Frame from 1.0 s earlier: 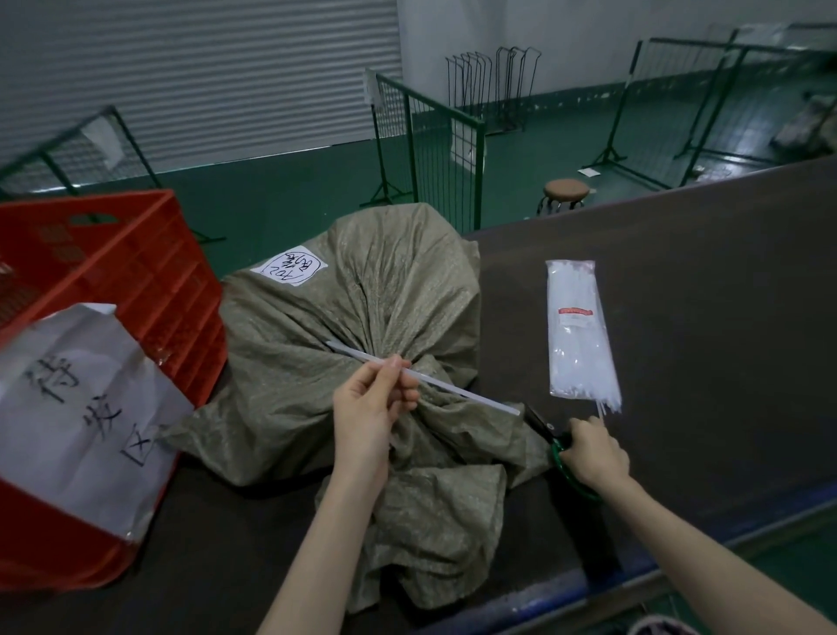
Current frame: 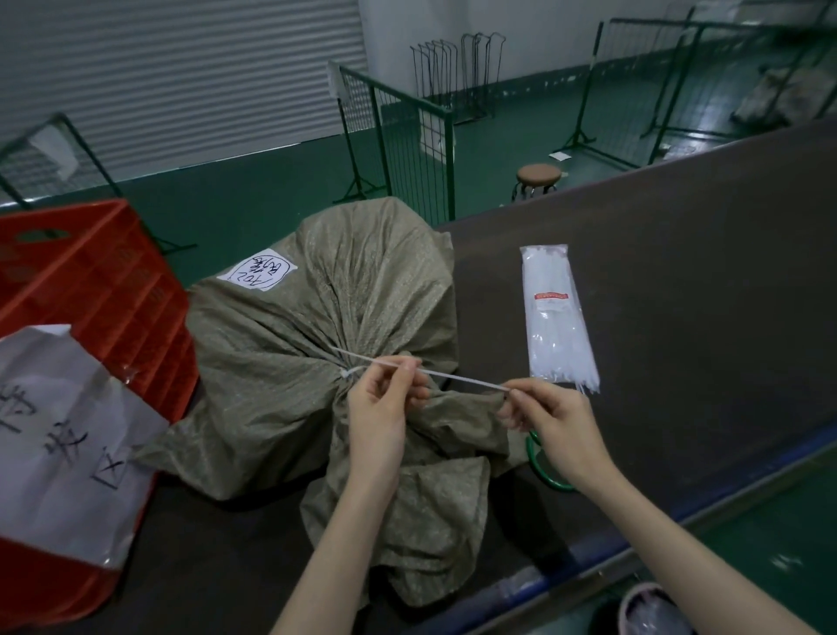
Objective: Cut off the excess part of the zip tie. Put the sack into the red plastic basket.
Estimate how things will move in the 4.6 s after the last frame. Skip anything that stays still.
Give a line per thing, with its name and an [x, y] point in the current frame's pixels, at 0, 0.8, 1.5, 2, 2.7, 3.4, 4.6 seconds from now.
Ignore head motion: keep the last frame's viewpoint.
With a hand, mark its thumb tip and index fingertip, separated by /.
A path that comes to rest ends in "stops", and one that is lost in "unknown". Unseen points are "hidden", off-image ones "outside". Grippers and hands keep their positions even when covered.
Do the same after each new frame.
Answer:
gray-green woven sack: [343, 367] [343, 367] [343, 367] [343, 367] [343, 367] [343, 367] [363, 363]
white zip tie tail: [422, 371] [729, 395] outside outside hidden hidden hidden
left hand: [407, 363]/[420, 366] [620, 435]/[631, 429] [678, 519]/[691, 517] [680, 507]/[695, 509] [598, 413]/[620, 404] [285, 386]/[289, 367] [241, 393]/[246, 411]
right hand: [514, 395]/[500, 396] [806, 460]/[814, 469] outside outside [707, 445]/[705, 444] [436, 333]/[439, 320] [396, 314]/[438, 297]

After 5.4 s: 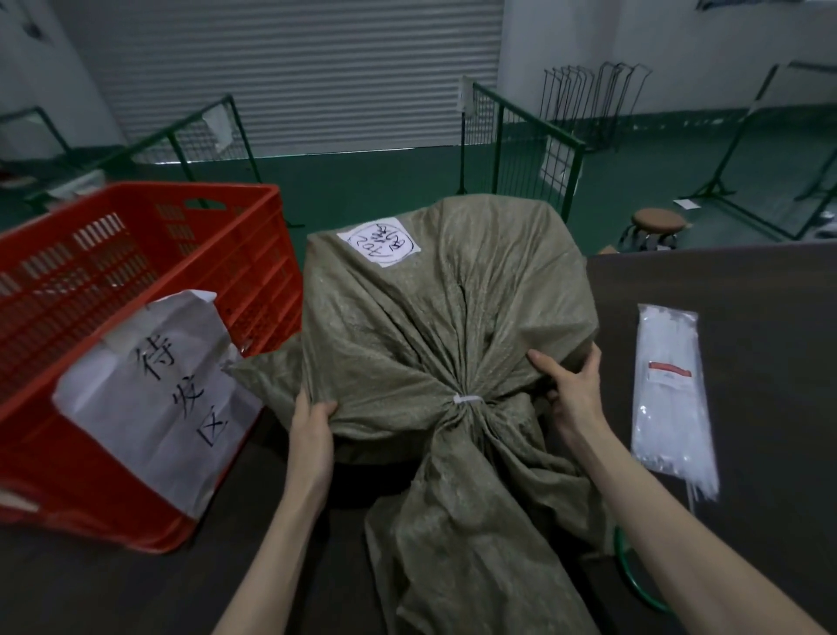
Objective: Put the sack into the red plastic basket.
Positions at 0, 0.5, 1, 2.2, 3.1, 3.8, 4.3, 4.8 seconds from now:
gray-green woven sack: [451, 373] [453, 287] [356, 211] outside [89, 293] [107, 308] [77, 284] [81, 258]
left hand: [329, 400]/[326, 365] [295, 338]/[277, 291] [193, 318]/[139, 247] outside [1, 356]/outside [196, 361]/[205, 272] [187, 239]/[198, 200] [114, 266]/[100, 259]
right hand: [527, 355]/[566, 329] [549, 270]/[593, 243] [488, 197]/[528, 155] [158, 107]/[170, 65] [172, 202]/[190, 199] [231, 270]/[236, 243] [222, 219]/[205, 222] [167, 246]/[142, 214]

